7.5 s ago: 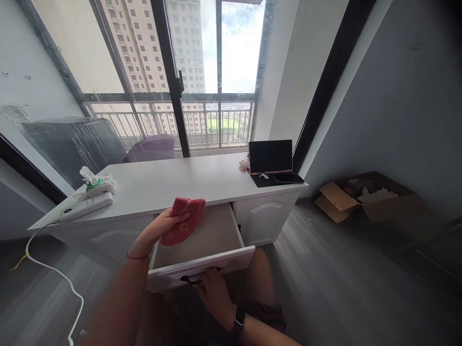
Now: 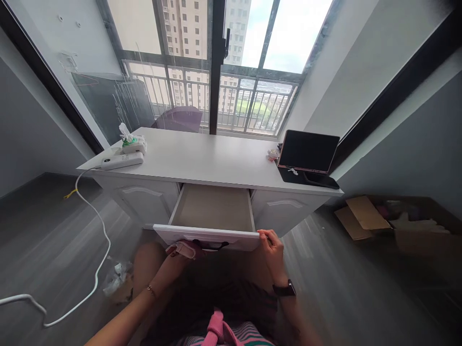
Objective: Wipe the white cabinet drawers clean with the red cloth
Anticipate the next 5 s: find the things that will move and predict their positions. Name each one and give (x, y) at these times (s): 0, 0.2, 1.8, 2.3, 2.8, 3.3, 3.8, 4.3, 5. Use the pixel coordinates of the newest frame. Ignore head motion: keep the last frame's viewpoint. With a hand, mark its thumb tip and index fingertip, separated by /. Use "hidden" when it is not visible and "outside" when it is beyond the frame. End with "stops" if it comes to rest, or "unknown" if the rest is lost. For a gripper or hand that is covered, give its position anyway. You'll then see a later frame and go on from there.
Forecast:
red cloth: (186, 250) (171, 246) (174, 245) (192, 265) (192, 274) (192, 268) (210, 292) (207, 300) (201, 304)
white drawer with black handle: (210, 238) (209, 238) (211, 236) (213, 228) (212, 198) stops
left hand: (181, 260)/(196, 255) (163, 260)/(180, 254) (173, 262)/(185, 244) (187, 266)/(188, 259) (185, 270)/(191, 264) (185, 264)/(189, 255) (201, 278)/(204, 266) (194, 294)/(201, 276) unknown
right hand: (262, 232)/(257, 235) (261, 232)/(257, 235) (240, 244)/(236, 239) (212, 237)/(208, 235) (214, 200)/(213, 203) (211, 225)/(204, 226) (226, 271)/(222, 267) (209, 278)/(205, 276) (212, 288)/(214, 276)

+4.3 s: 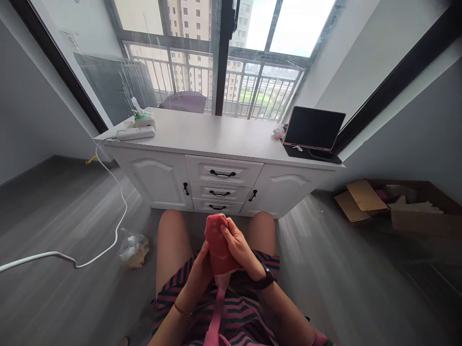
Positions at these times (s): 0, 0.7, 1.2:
red cloth: (219, 245) (214, 251) (210, 257)
right hand: (222, 224)/(217, 226) (223, 238)/(223, 233) (220, 248)/(216, 248)

